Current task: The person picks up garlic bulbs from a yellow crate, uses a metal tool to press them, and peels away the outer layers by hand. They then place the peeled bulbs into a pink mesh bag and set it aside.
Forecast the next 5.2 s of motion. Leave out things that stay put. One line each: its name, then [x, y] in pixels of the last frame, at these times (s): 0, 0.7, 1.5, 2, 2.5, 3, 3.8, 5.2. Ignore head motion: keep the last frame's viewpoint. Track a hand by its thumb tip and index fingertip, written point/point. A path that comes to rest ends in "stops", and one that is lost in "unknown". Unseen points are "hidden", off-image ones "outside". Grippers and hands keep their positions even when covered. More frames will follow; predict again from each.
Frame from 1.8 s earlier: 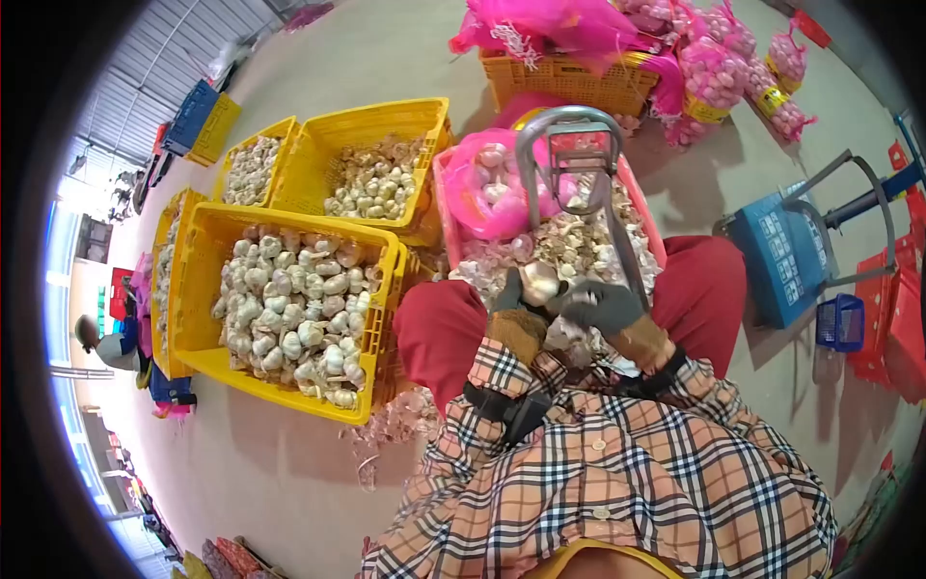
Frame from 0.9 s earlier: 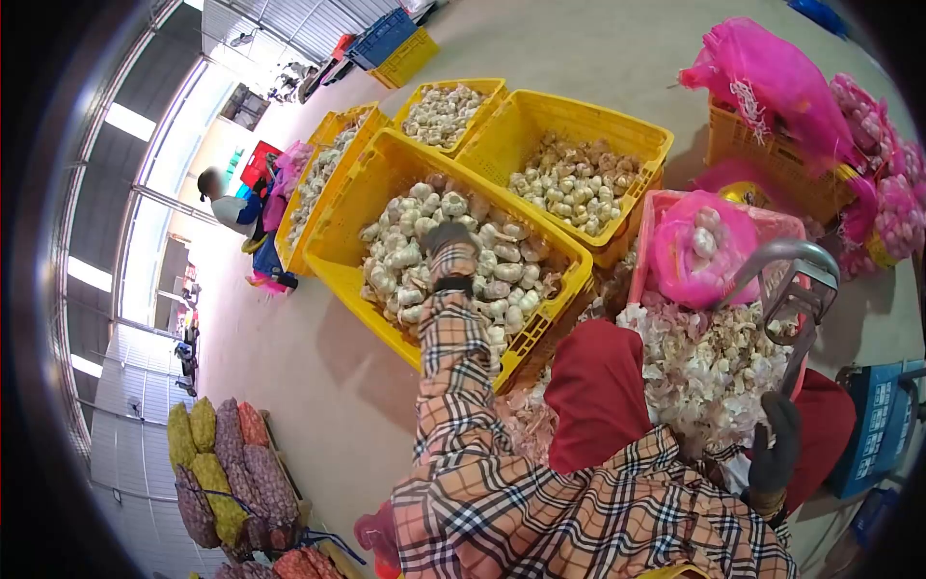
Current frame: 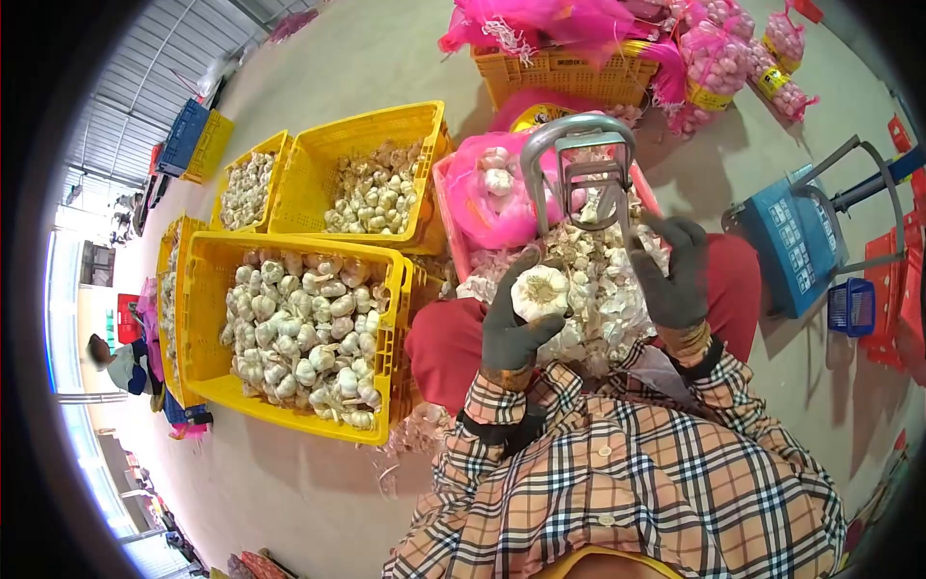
white garlic bulb: [540, 292] [593, 246] [586, 244] [580, 252] [586, 244] [587, 246] [570, 252] [585, 309]
left hand: [564, 320]/[532, 255] [595, 259]/[594, 229] [582, 250]/[591, 232] [588, 268]/[570, 222] [593, 254]/[581, 220] [597, 255]/[591, 232] [536, 234]/[565, 232] [556, 283]/[576, 287]
right hand: [633, 254]/[643, 233] [642, 295]/[646, 308] [623, 280]/[633, 274] [632, 281]/[638, 284] [637, 295]/[647, 297] [636, 303]/[643, 304] [627, 284]/[630, 287] [589, 311]/[586, 284]

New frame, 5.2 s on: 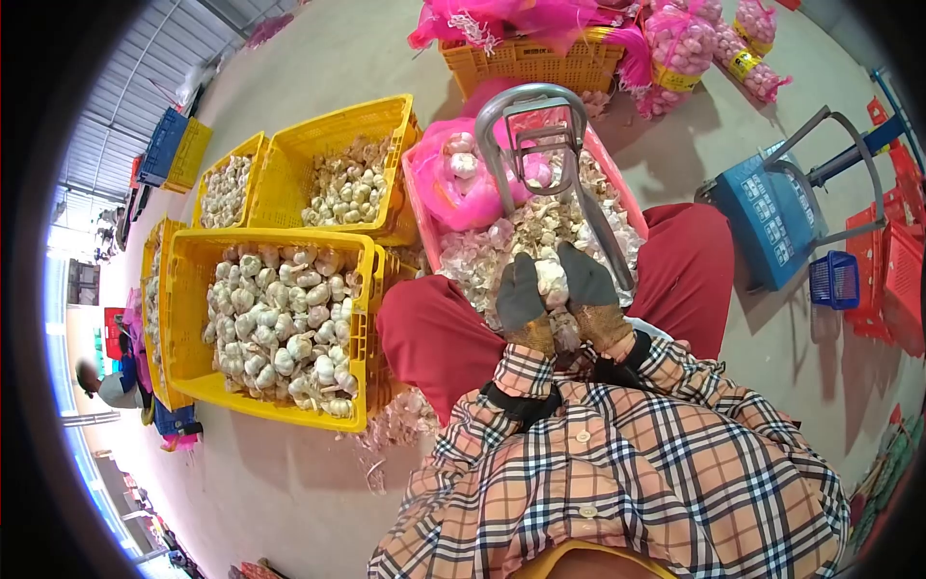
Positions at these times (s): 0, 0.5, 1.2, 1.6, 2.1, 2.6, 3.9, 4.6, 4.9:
white garlic bulb: [550, 281] [534, 276] [545, 260] [546, 266] [542, 285] [516, 278] [515, 284] hidden hidden
left hand: [519, 255]/[540, 260] [517, 252]/[530, 264] [510, 250]/[532, 254] [522, 262]/[520, 252] [553, 311]/[536, 258] [520, 290]/[512, 260] [480, 262]/[518, 257] [480, 167]/[473, 151] [403, 204]/[398, 192]
right hand: [555, 283]/[549, 256] [551, 289]/[549, 276] [552, 270]/[549, 251] [564, 261]/[544, 256] [555, 269]/[559, 282] [527, 291]/[523, 261] [533, 287]/[514, 259] [524, 280]/[515, 273] [535, 274]/[526, 270]

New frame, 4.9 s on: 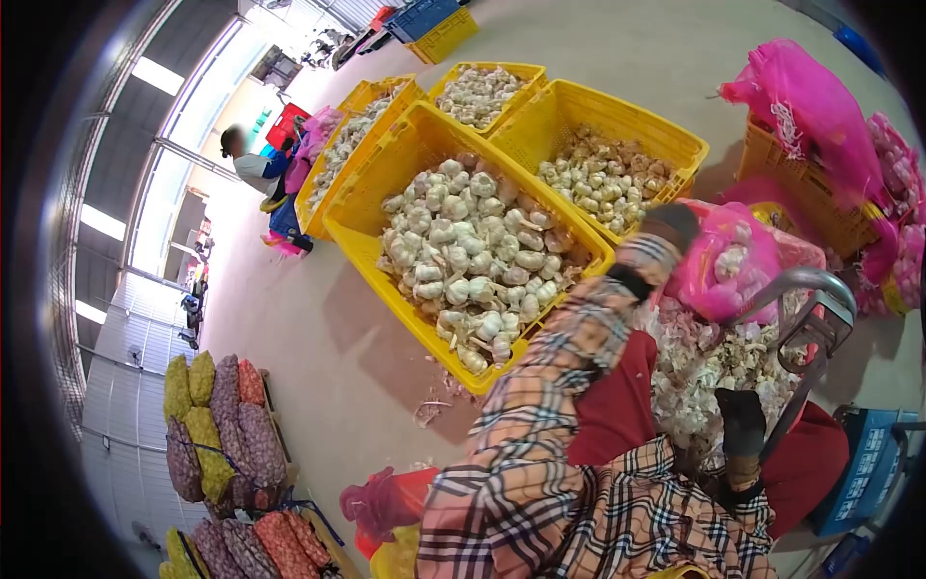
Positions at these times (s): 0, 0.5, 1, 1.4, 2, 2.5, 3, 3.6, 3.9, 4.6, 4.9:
white garlic bulb: hidden hidden [578, 278] [747, 388] [769, 388] [771, 385] [773, 385] [771, 388] [773, 385] [774, 377] [756, 387]
left hand: [658, 245]/[659, 229] [487, 248]/[477, 241] [585, 261]/[598, 253] [758, 410]/[756, 357] [773, 412]/[780, 357] [777, 406]/[775, 357] [780, 405]/[776, 361] [774, 405]/[775, 356] [777, 403]/[776, 362] [776, 387]/[779, 362] [750, 359]/[761, 379]
right hand: [725, 403]/[722, 395] [724, 417]/[722, 408] [799, 423]/[810, 412] [777, 446]/[766, 442] [773, 449]/[767, 446] [777, 455]/[768, 454] [789, 457]/[774, 458] [784, 457]/[772, 457] [790, 461]/[770, 465] [768, 440]/[761, 438] [773, 430]/[764, 433]

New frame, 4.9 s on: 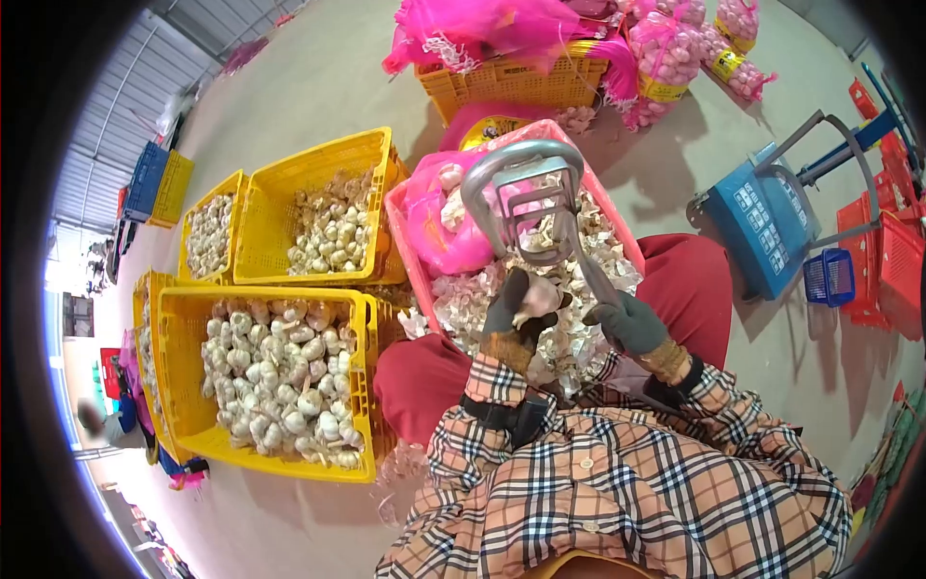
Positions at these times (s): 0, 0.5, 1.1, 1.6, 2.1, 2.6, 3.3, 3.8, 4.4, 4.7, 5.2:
white garlic bulb: [537, 297] [535, 257] [540, 273] [543, 270] [537, 312] [547, 351] [543, 367] [537, 369] [521, 368] [435, 331] hidden
left hand: [507, 282]/[536, 286] [502, 243]/[525, 236] [507, 251]/[530, 250] [512, 248]/[533, 244] [506, 297]/[531, 291] [523, 355]/[532, 330] [519, 338]/[509, 323] [518, 342]/[543, 332] [477, 342]/[514, 362] [396, 360]/[425, 379] [264, 351]/[277, 346]
right hand: [595, 311]/[595, 316] [618, 330]/[614, 349] [614, 338]/[622, 343] [587, 304]/[606, 291] [603, 343]/[617, 305] [563, 348]/[563, 345] [552, 394]/[543, 357] [554, 383]/[556, 359] [542, 389]/[527, 348] [516, 386]/[498, 371] [583, 367]/[587, 367]

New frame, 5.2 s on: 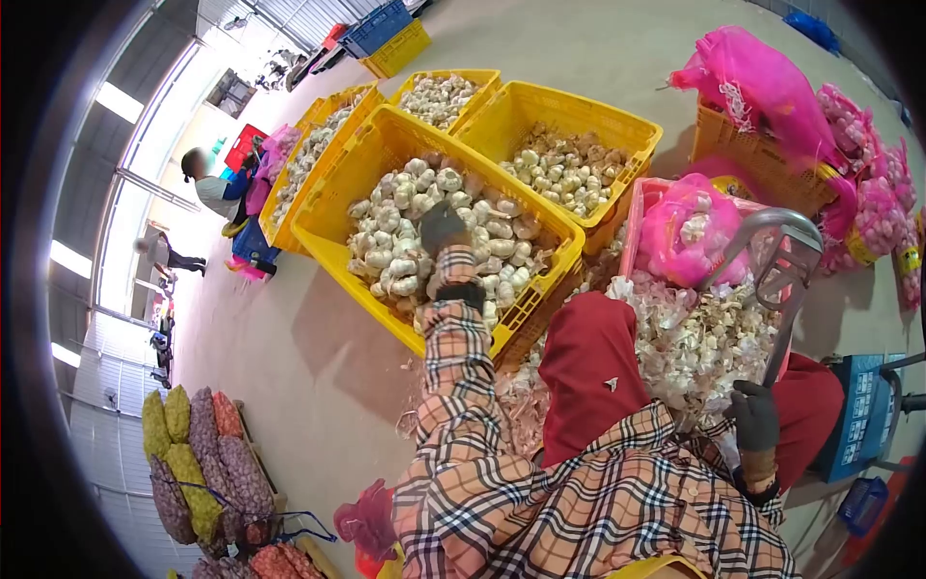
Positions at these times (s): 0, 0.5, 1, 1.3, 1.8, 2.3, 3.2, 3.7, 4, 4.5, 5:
white garlic bulb: hidden [518, 238] [721, 328] [740, 328] [755, 330] [760, 328] [745, 336] [732, 368] [711, 367] [716, 386] [724, 366]
metal lever press tool: [791, 288] [791, 288] [790, 303] [784, 303] [791, 298] [799, 294] [778, 303] [787, 296] stops
left hand: [483, 211]/[494, 216] [505, 237]/[517, 231] [725, 351]/[726, 306] [738, 347]/[739, 306] [760, 354]/[759, 301] [761, 341]/[761, 314] [749, 356]/[746, 302] [720, 343]/[732, 353] [697, 337]/[719, 361] [710, 356]/[718, 357] [706, 354]/[715, 352]
right hand: [731, 399]/[730, 403] [786, 366]/[800, 345] [784, 363]/[776, 353] [768, 384]/[777, 360] [774, 391]/[783, 372] [788, 396]/[783, 389] [766, 363]/[779, 352] [735, 382]/[746, 350] [730, 391]/[733, 390] [726, 387]/[733, 361] [722, 385]/[737, 355]

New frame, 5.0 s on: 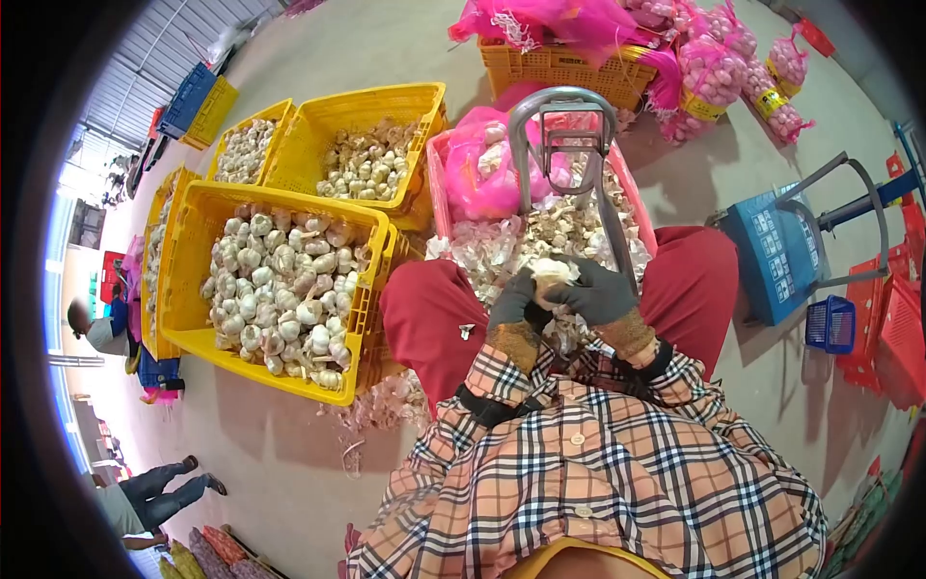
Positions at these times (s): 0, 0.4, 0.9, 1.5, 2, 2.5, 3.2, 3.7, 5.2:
white garlic bulb: [551, 276] [523, 266] [552, 268] [557, 271] [520, 282] [482, 142] hidden hidden hidden
left hand: [529, 273]/[542, 266] [512, 269]/[523, 258] [546, 274]/[537, 253] [523, 263]/[526, 246] [512, 266]/[536, 263] [486, 139]/[477, 130] [468, 147]/[424, 140] [432, 177]/[429, 191] [295, 280]/[305, 259]
right hand: [547, 296]/[559, 259] [568, 319]/[575, 296] [573, 257]/[559, 265] [564, 268]/[560, 253] [569, 290]/[562, 269] [575, 267]/[572, 254] [564, 284]/[553, 272] [558, 301]/[549, 289] [622, 244]/[623, 218]

